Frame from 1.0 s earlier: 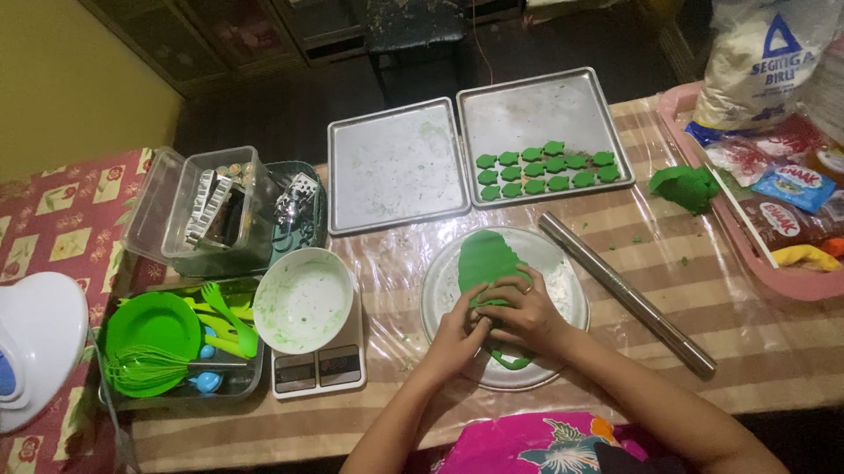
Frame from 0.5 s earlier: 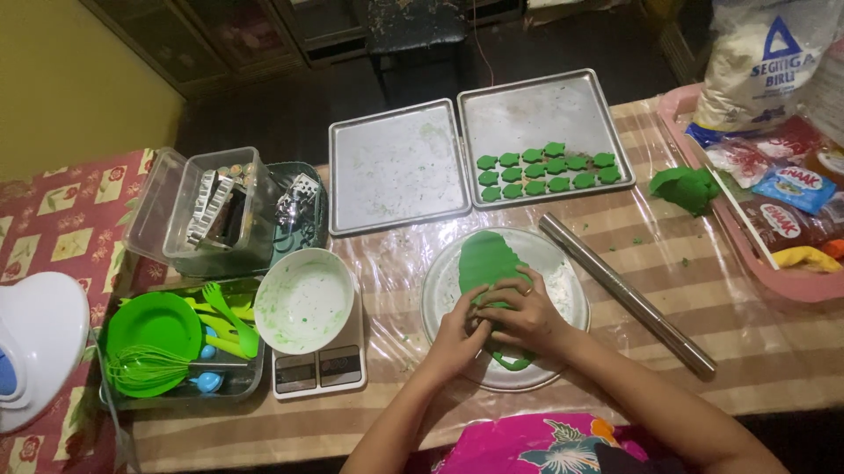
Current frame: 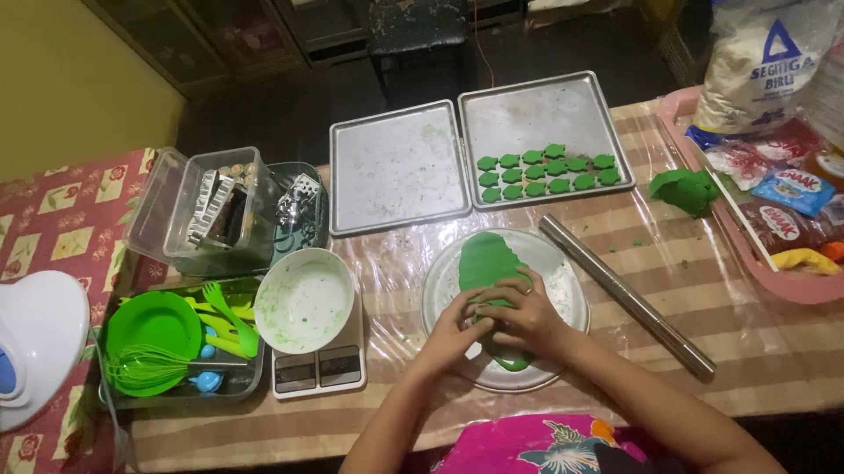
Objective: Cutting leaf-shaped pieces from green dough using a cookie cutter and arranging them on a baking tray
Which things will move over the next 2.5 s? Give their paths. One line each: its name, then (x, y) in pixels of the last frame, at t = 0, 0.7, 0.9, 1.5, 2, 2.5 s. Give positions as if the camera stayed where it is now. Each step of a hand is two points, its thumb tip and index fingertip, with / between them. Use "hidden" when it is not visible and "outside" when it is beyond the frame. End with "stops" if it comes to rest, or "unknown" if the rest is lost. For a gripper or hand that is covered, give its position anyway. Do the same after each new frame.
left hand: (492, 326)/(488, 287) (463, 298)/(459, 269) (466, 301)/(458, 269) (470, 303)/(461, 269) (487, 315)/(481, 283) (487, 313)/(480, 289)
right hand: (484, 333)/(479, 312) (477, 321)/(475, 281) (476, 321)/(474, 280) (481, 320)/(479, 277) (482, 325)/(491, 310) (483, 320)/(485, 308)

